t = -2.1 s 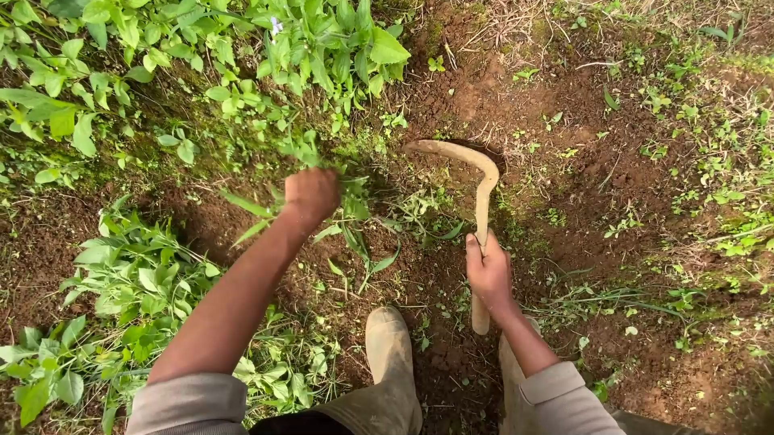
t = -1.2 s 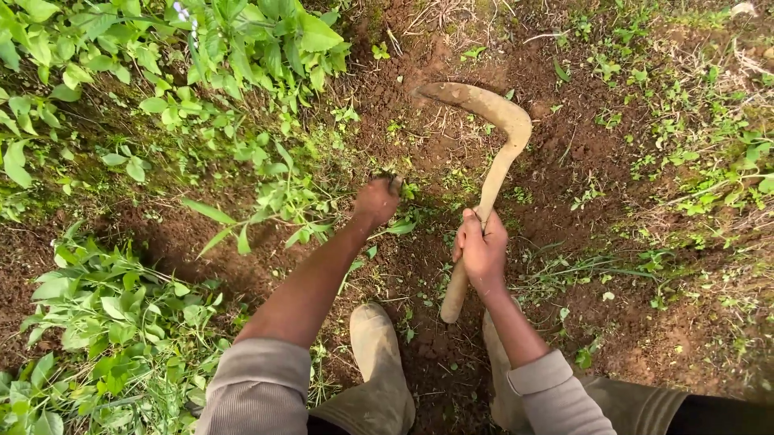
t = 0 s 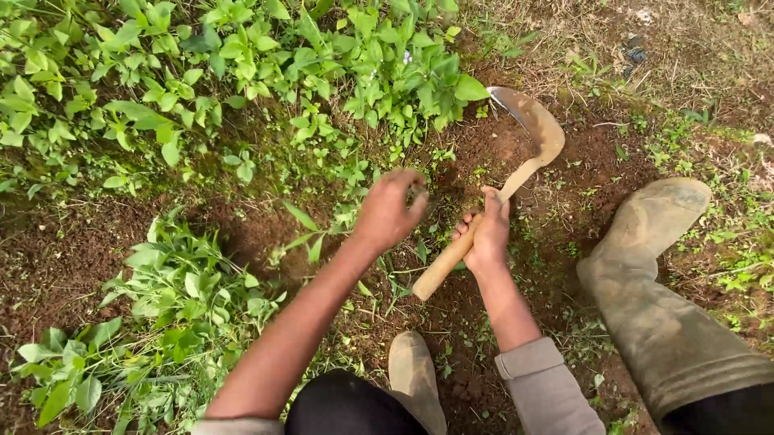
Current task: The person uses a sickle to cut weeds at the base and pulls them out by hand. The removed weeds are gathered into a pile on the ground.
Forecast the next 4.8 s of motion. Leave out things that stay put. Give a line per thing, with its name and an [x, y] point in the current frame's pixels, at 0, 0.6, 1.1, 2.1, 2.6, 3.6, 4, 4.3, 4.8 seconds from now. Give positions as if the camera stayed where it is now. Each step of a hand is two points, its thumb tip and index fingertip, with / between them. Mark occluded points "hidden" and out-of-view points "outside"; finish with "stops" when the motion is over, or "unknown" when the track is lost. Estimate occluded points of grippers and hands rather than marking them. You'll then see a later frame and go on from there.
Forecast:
sickle with wooden handle: [522, 175] [589, 192] [564, 190] [519, 182] [552, 188] [509, 193] [475, 175] [507, 169] [499, 157]
left hand: [420, 199]/[423, 185] [428, 144]/[421, 136] [424, 143]/[421, 147] [425, 150]/[416, 159] [425, 154]/[417, 164] [430, 134]/[436, 81] [405, 114]/[394, 107] [395, 112]/[377, 104] [390, 123]/[381, 129]
right hand: [490, 192]/[484, 189] [529, 209]/[539, 201] [498, 211]/[499, 204] [483, 224]/[480, 220] [491, 222]/[496, 214] [478, 237]/[475, 236] [448, 210]/[443, 216] [470, 195]/[461, 202] [463, 191]/[458, 190]

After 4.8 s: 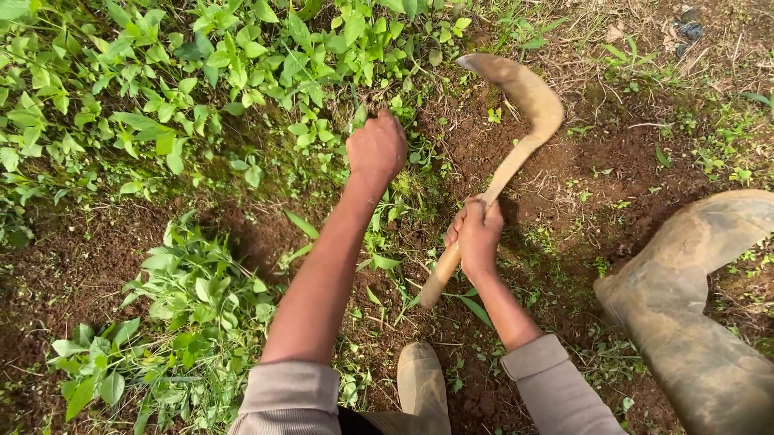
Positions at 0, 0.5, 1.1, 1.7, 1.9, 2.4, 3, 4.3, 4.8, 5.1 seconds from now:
sickle with wooden handle: [510, 166] [473, 174] [527, 170] [474, 187] [495, 181] [527, 199] [539, 189] [529, 190] [526, 199] [469, 226]
bunch of small weeds and grass blades: hidden hidden [408, 181] [395, 193] [394, 190] [402, 205] [403, 206] [399, 240] stops
left hand: [393, 127]/[385, 132] [392, 137]/[388, 149] [389, 142]/[388, 159] [374, 164]/[369, 174] [365, 187]/[355, 180] [405, 164]/[374, 155] [419, 176]/[390, 174] [419, 167]/[388, 186] [393, 175]/[391, 180] [382, 177]/[370, 167]
right hand: [469, 202]/[464, 202] [455, 213]/[450, 215] [483, 200]/[478, 205] [461, 233]/[453, 233] [479, 230]/[471, 228] [496, 252]/[492, 250] [496, 236]/[492, 234] [494, 235]/[491, 229] [488, 239]/[484, 236] [470, 269]/[466, 276]

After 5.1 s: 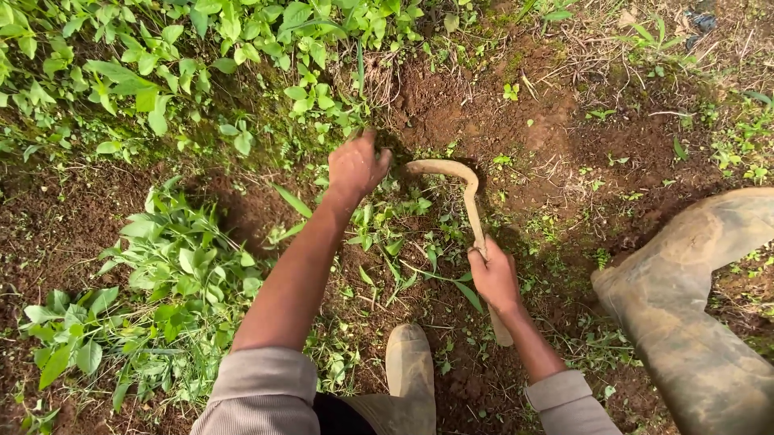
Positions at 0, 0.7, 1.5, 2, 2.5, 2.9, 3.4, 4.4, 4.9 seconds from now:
sickle with wooden handle: [472, 209] [496, 176] [492, 230] [501, 236] [478, 188] [427, 176] [412, 184] [430, 224] [506, 233]
weed sprig with long narrow leaves: [299, 211] [299, 211] [299, 211] [299, 211] [299, 211] [299, 211] [299, 211] [299, 211] [380, 196]
bunch of small weeds and grass blades: [393, 224] [393, 224] [393, 224] [393, 224] [393, 224] [393, 224] [393, 224] [383, 237] [407, 236]
left hand: [383, 153]/[371, 141] [383, 177]/[379, 192] [421, 178]/[414, 168] [428, 151]/[421, 165] [392, 198]/[374, 176] [346, 177]/[337, 187] [356, 186]/[349, 200] [371, 198]/[356, 174] [394, 205]/[360, 180]
right hand: [470, 253]/[465, 260] [475, 219]/[469, 228] [486, 271]/[487, 268] [491, 274]/[487, 280] [463, 221]/[455, 225] [428, 216]/[427, 219] [425, 223]/[426, 221] [435, 252]/[433, 250] [492, 262]/[489, 275]

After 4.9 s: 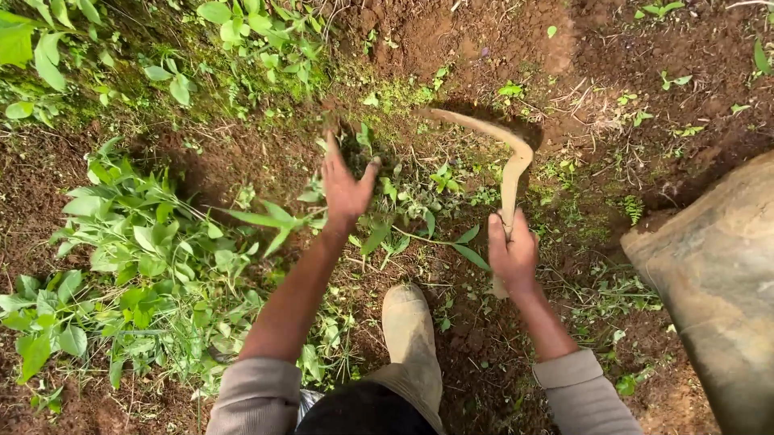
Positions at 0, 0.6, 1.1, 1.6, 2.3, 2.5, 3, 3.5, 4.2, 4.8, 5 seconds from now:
sickle with wooden handle: [510, 184] [520, 200] [516, 197] [522, 200] [527, 203] [529, 204] [530, 204] [529, 204] [531, 203] [503, 90] [526, 55]
weed sprig with long narrow leaves: [276, 221] [307, 199] hidden hidden hidden hidden hidden hidden hidden hidden hidden
bunch of small weeds and grass blades: [387, 199] [398, 205] [299, 190] [273, 206] stops
left hand: [373, 156]/[330, 127] [422, 228]/[424, 208] [284, 167]/[235, 144] [415, 156]/[409, 171] [437, 167]/[426, 168] [455, 163]/[428, 158] [460, 177]/[445, 164] [473, 208]/[473, 203] [383, 162]/[384, 161] [243, 171]/[226, 156] [298, 147]/[295, 126]
right hand: [493, 218]/[489, 234] [504, 233]/[499, 245] [498, 231]/[496, 247] [505, 235]/[501, 247] [508, 238]/[506, 253] [510, 238]/[506, 252] [511, 237]/[507, 249] [512, 238]/[504, 249] [512, 238]/[507, 252] [459, 152]/[450, 151] [464, 101]/[463, 92]

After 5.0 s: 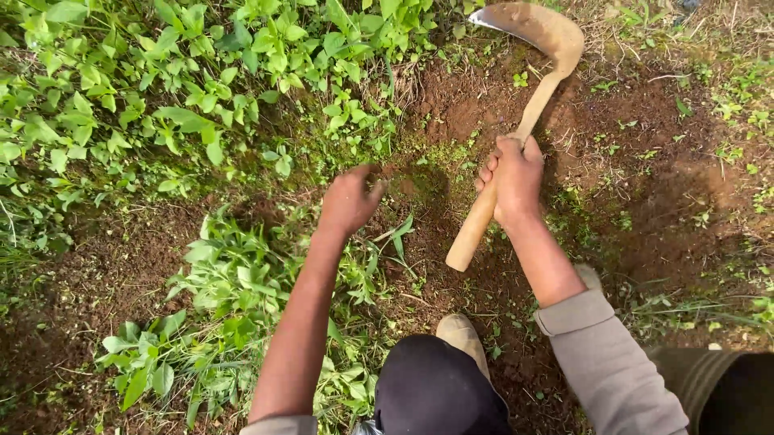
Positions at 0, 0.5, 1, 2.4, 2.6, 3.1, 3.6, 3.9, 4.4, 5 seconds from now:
sickle with wooden handle: [533, 111] [531, 65] [508, 76] [539, 73] [486, 89] [519, 57] [463, 102] [501, 67] [458, 98] [489, 72]
clump of leafy weeds with roots: hidden [443, 13] outside [362, 61] [362, 63] [354, 66] [355, 78] [353, 83] [363, 82] [363, 117]
left hand: [384, 186]/[380, 175] [484, 52]/[493, 37] [423, 34]/[445, 5] [399, 76]/[382, 93] [397, 79]/[379, 96] [378, 92]/[369, 92] [376, 100]/[368, 104] [375, 105]/[368, 107] [381, 111]/[369, 110] [370, 138]/[358, 144]
right hand: [499, 141]/[497, 137] [490, 98]/[491, 94] [478, 114]/[478, 117] [497, 102]/[494, 99] [474, 121]/[467, 123] [483, 93]/[480, 96] [455, 137]/[453, 141] [475, 107]/[472, 109] [456, 129]/[449, 133] [477, 114]/[468, 115]

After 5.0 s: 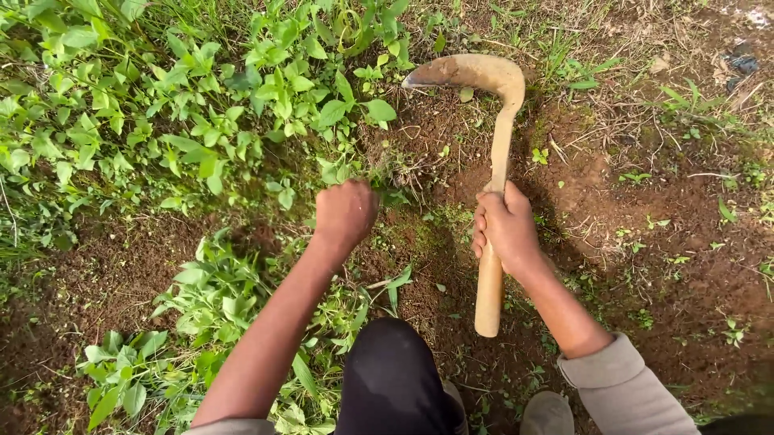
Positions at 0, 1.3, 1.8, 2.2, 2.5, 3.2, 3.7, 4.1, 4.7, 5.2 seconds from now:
sickle with wooden handle: [501, 153] [485, 122] [477, 133] [488, 161] [477, 196] [458, 182] [429, 184] [428, 205] [415, 194] [440, 197]
clump of leafy weeds with roots: [363, 175] [360, 156] [373, 187] [360, 181] [358, 181] [361, 179] [360, 188] [362, 206] [360, 224] [363, 226]
left hand: [368, 198]/[356, 201] [365, 161]/[363, 165] [384, 209]/[379, 218] [421, 195]/[376, 186] [391, 190]/[390, 197] [376, 169]/[338, 166] [359, 206]/[360, 188] [360, 223]/[360, 212] [378, 230]/[371, 228] [385, 240]/[359, 209]
right hand: [482, 196]/[473, 195] [464, 173]/[460, 177] [473, 182]/[471, 186] [481, 207]/[479, 211] [479, 240]/[477, 249] [457, 227]/[461, 234] [439, 229]/[437, 230] [444, 245]/[441, 243] [426, 233]/[426, 224] [451, 237]/[449, 240]

